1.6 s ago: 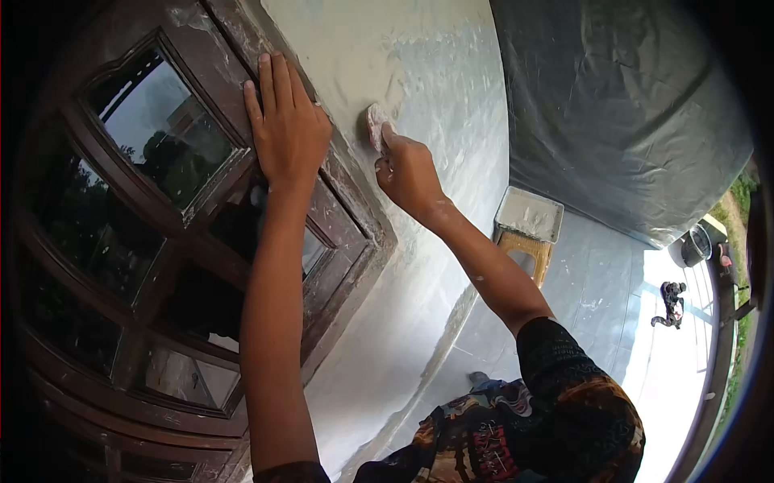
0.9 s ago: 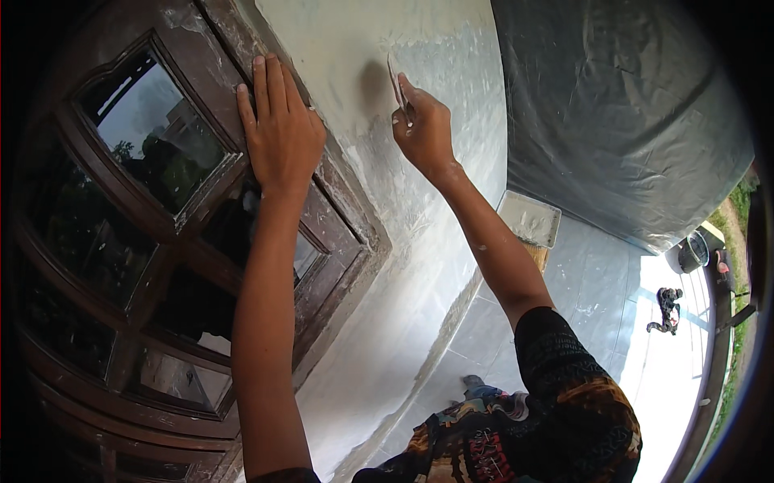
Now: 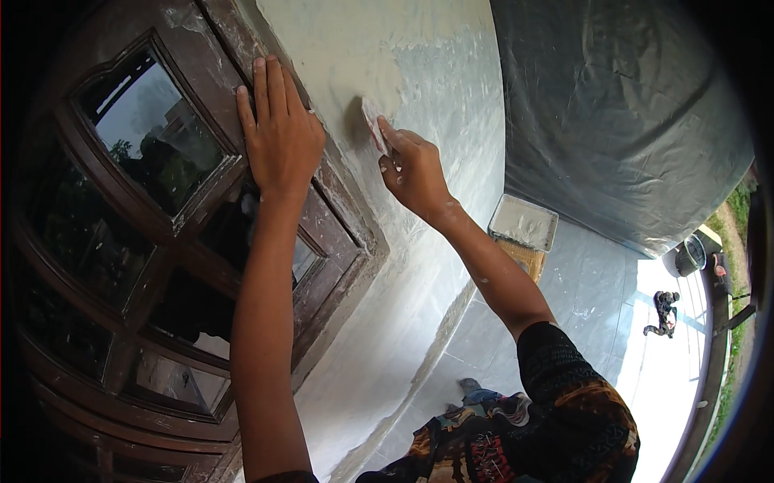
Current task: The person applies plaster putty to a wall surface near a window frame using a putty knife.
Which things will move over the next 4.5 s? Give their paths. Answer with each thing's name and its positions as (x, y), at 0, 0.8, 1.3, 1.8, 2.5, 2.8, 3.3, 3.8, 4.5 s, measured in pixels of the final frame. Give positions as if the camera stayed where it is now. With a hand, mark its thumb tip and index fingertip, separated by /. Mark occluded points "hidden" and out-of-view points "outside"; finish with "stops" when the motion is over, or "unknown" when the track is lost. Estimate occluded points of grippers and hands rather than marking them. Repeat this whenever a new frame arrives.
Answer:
red plaster-covered putty scraper: (375, 127) (383, 68) (387, 79) (380, 86) (392, 86) (359, 95) (382, 91) (385, 99) (365, 139)
right hand: (388, 163)/(380, 120) (394, 98)/(390, 64) (398, 107)/(392, 74) (391, 116)/(389, 80) (396, 119)/(396, 76) (372, 127)/(368, 87) (389, 121)/(387, 84) (395, 131)/(395, 95) (369, 183)/(367, 138)

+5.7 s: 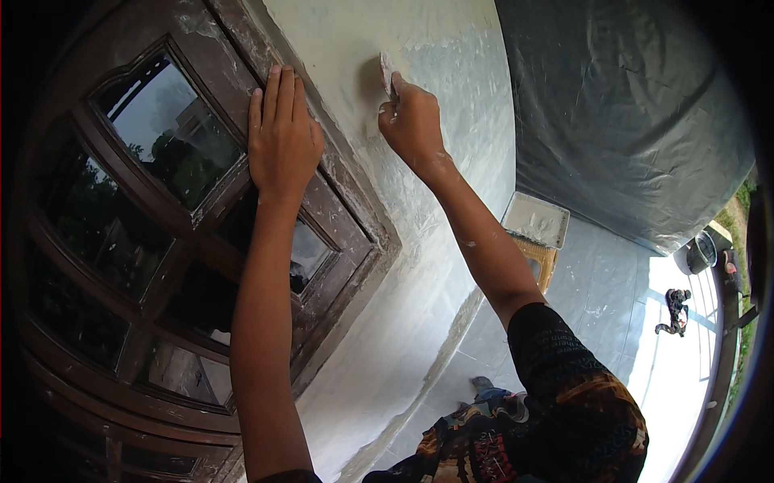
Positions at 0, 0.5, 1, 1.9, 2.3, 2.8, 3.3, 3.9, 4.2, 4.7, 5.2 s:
red plaster-covered putty scraper: (387, 75) (395, 81) (399, 85) (415, 102) (392, 128) (382, 125) (377, 175) (502, 191) (543, 193) (544, 218) (534, 241)
right hand: (391, 106)/(393, 76) (398, 112)/(403, 80) (403, 116)/(406, 87) (410, 132)/(414, 106) (395, 161)/(394, 125) (385, 165)/(384, 129) (391, 206)/(378, 180) (512, 197)/(503, 198) (550, 198)/(541, 199) (547, 221)/(541, 220) (534, 248)/(534, 246)

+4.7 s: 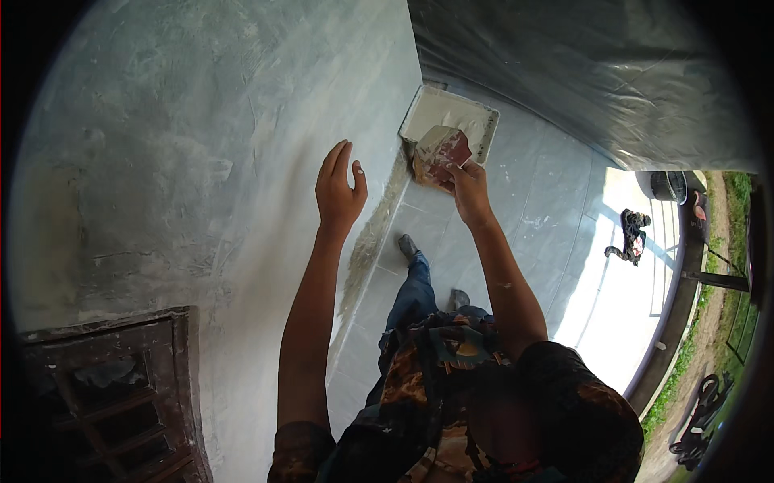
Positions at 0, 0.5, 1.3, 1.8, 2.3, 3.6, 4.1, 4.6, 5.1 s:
red plaster-covered putty scraper: (441, 156) (445, 156) (420, 183) (446, 189) (478, 156) (431, 139) (440, 136) (436, 141) (436, 151)
left hand: (355, 164)/(349, 144) (392, 158)/(393, 145) (400, 167)/(399, 158) (406, 170)/(405, 161) (410, 168)/(409, 161) (410, 178)/(409, 171) stops
right hand: (446, 163)/(437, 159) (444, 167)/(445, 164) (431, 188)/(430, 188) (448, 192)/(445, 194) (486, 160)/(480, 149) (438, 140)/(434, 135) (447, 143)/(446, 140) (444, 146)/(441, 140) (445, 152)/(440, 146)

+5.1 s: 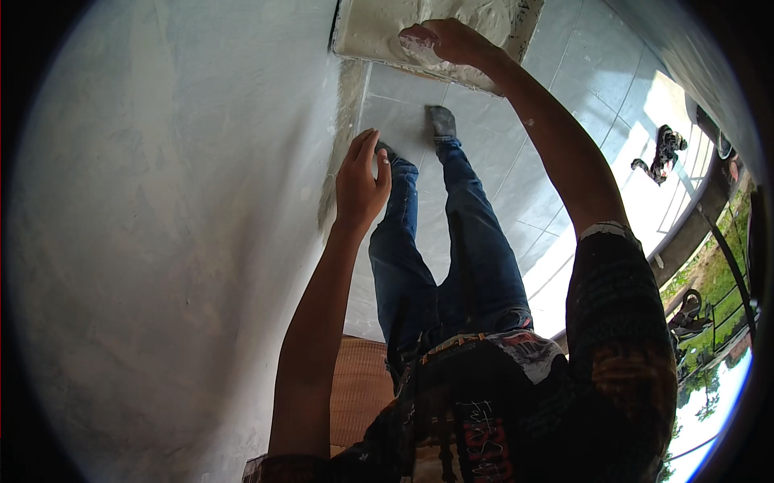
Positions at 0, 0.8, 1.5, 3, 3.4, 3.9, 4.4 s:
red plaster-covered putty scraper: (417, 42) (425, 48) (472, 66) hidden hidden hidden outside
right hand: (435, 44)/(424, 30) (435, 49)/(427, 38) (491, 65)/(466, 44) unknown

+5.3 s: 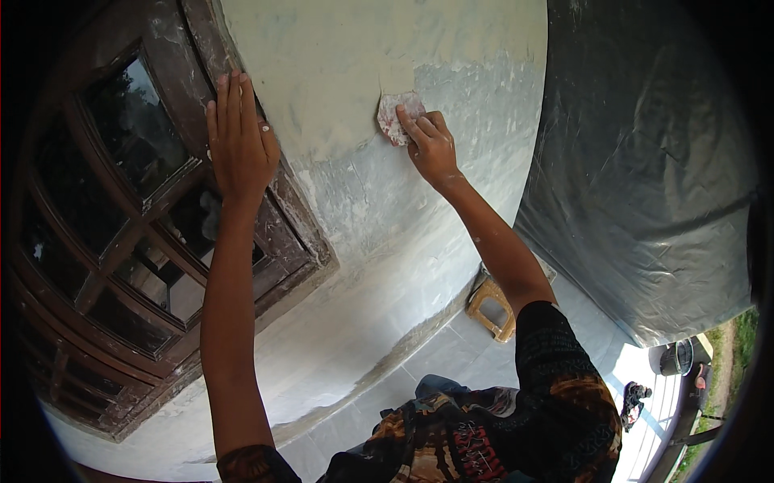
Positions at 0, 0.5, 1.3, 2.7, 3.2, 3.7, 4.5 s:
red plaster-covered putty scraper: (399, 117) (391, 130) (400, 84) (386, 109) (392, 94) (395, 87) (369, 131)
right hand: (413, 137)/(395, 107) (407, 150)/(387, 121) (412, 114)/(403, 74) (398, 141)/(388, 98) (396, 134)/(386, 91) (401, 120)/(395, 78) (389, 152)/(377, 110)

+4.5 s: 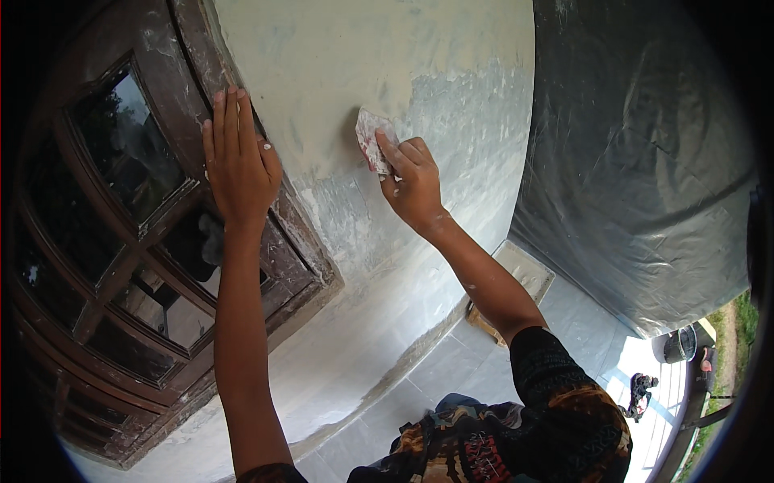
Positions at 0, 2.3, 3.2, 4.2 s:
red plaster-covered putty scraper: (375, 140) (382, 156) (373, 153) (361, 146)
right hand: (396, 162)/(383, 118) (403, 178)/(390, 138) (392, 176)/(380, 135) (372, 176)/(368, 128)

